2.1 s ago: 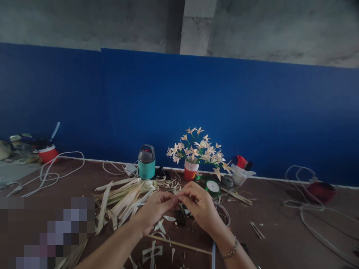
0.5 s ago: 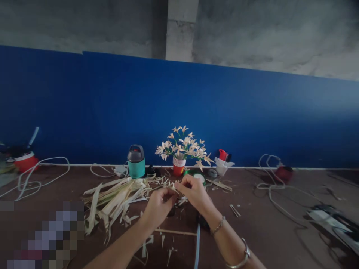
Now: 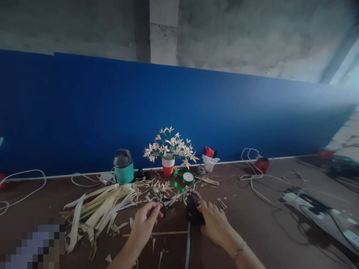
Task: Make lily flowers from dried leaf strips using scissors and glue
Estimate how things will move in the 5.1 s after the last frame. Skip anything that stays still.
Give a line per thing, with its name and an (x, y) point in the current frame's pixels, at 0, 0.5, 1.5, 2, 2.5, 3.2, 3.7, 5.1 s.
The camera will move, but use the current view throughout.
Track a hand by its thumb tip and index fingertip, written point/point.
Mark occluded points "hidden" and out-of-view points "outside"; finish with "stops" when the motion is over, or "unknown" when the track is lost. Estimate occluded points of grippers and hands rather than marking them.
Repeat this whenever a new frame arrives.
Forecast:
black hot glue gun: (195, 211) (188, 194) (178, 194) (170, 203) (166, 208) stops
thin flower stem with dried leaf center: (160, 205) (157, 204) (160, 210) (151, 199) stops
left hand: (162, 205)/(163, 208) (160, 203)/(161, 209) (158, 216)/(163, 217) (149, 202)/(152, 205) stops
right hand: (206, 223)/(198, 204) (182, 198)/(183, 196) (168, 199)/(172, 196) (163, 208)/(165, 207) (162, 213)/(164, 210) (161, 214)/(163, 213) (160, 213)/(160, 217) (161, 213)/(162, 219)

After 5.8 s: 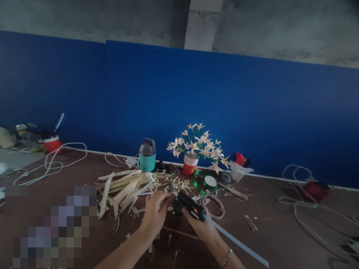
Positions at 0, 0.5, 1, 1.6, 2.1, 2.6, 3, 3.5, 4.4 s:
black hot glue gun: (192, 207) (191, 204) (202, 209) (215, 215) stops
thin flower stem with dried leaf center: (172, 195) (170, 194) (162, 180) (155, 185) (160, 194) (164, 199) stops
left hand: (170, 197)/(174, 200) (169, 196)/(171, 201) (164, 183)/(165, 188) (154, 187)/(156, 193) (162, 195)/(164, 202) (165, 199)/(165, 207) stops
right hand: (184, 209)/(185, 207) (192, 213)/(190, 210) unknown

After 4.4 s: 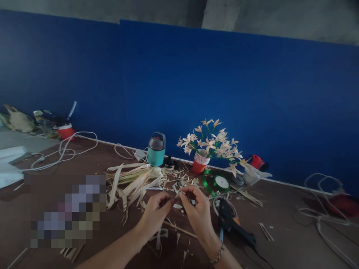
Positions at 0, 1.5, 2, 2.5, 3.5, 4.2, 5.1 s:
small dried leaf petal: (177, 195) (172, 185) (170, 183) (169, 184) (173, 189) hidden hidden
left hand: (176, 198)/(175, 207) (172, 195)/(172, 199) (171, 193)/(171, 196) (171, 193)/(170, 197) (173, 197)/(171, 199) (174, 199)/(172, 202) (174, 200)/(173, 203)
right hand: (182, 193)/(181, 193) (180, 195)/(177, 197) (169, 216)/(163, 215) (179, 193)/(179, 191) (185, 193)/(178, 192) (185, 195)/(178, 195) (184, 195)/(178, 196)

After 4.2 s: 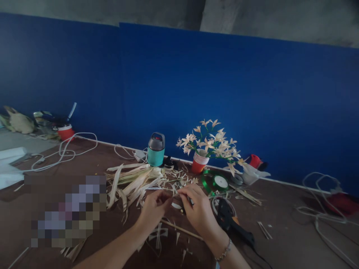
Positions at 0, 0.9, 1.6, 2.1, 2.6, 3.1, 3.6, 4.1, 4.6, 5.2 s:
thin flower stem with dried leaf center: (173, 197) (173, 196) (174, 197) (175, 199) (175, 199) (174, 198) (172, 197) (175, 199) (178, 206) (178, 207)
small dried leaf petal: hidden hidden (174, 193) (172, 193) (172, 192) (171, 192) (174, 191) (178, 192) (183, 211) (185, 212)
small dried leaf petal: (176, 196) (176, 195) (176, 195) (176, 193) (176, 191) (175, 190) (176, 194) (180, 201) (181, 206) (181, 207)
left hand: (173, 199)/(172, 201) (173, 200)/(172, 203) (172, 200)/(173, 202) (173, 202)/(174, 204) (173, 202)/(175, 202) (172, 201)/(173, 201) (169, 198)/(171, 198) (170, 201)/(173, 202) (174, 208)/(176, 212) (175, 208)/(176, 212)
right hand: (184, 194)/(177, 195) (183, 195)/(177, 195) (181, 195)/(180, 183) (180, 196)/(177, 191) (179, 196)/(177, 190) (177, 196)/(176, 193) (177, 197)/(176, 196) (185, 184)/(181, 194) (182, 204)/(182, 202) (185, 206)/(183, 208)

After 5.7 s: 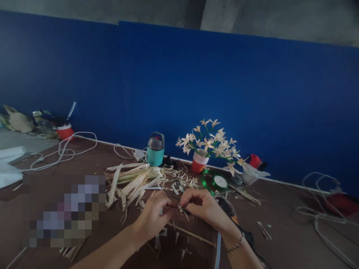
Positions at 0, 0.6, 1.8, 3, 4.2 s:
small dried leaf petal: (184, 212) (184, 214) (178, 194) (178, 200) (178, 198)
small dried leaf petal: (180, 207) (180, 209) (179, 198) (180, 207) (176, 192)
left hand: (174, 208)/(176, 211) (174, 210)/(176, 213) (177, 203)/(174, 205) (178, 207)/(175, 208) (178, 205)/(176, 203)
right hand: (184, 206)/(182, 209) (185, 207)/(182, 210) (182, 192)/(180, 196) (177, 195)/(182, 205) (181, 192)/(180, 199)

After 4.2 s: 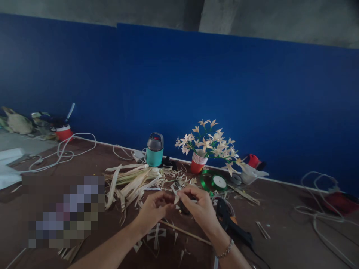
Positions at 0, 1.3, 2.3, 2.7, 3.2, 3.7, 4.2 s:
small dried leaf petal: (177, 199) (175, 200) (172, 200) (175, 197) (171, 191) (172, 194) (174, 198)
small dried leaf petal: (174, 192) (175, 193) (179, 203) (176, 199) (175, 206) (175, 201) (176, 205)
left hand: (177, 206)/(175, 203) (178, 206)/(173, 208) (178, 211)/(173, 214) (177, 207)/(173, 207) (176, 201)/(169, 205) (178, 204)/(171, 205) (176, 209)/(171, 208)
right hand: (180, 192)/(179, 199) (181, 189)/(177, 201) (179, 191)/(175, 195) (179, 190)/(179, 201) (212, 183)/(210, 183) (176, 196)/(176, 196) (177, 199)/(176, 202)

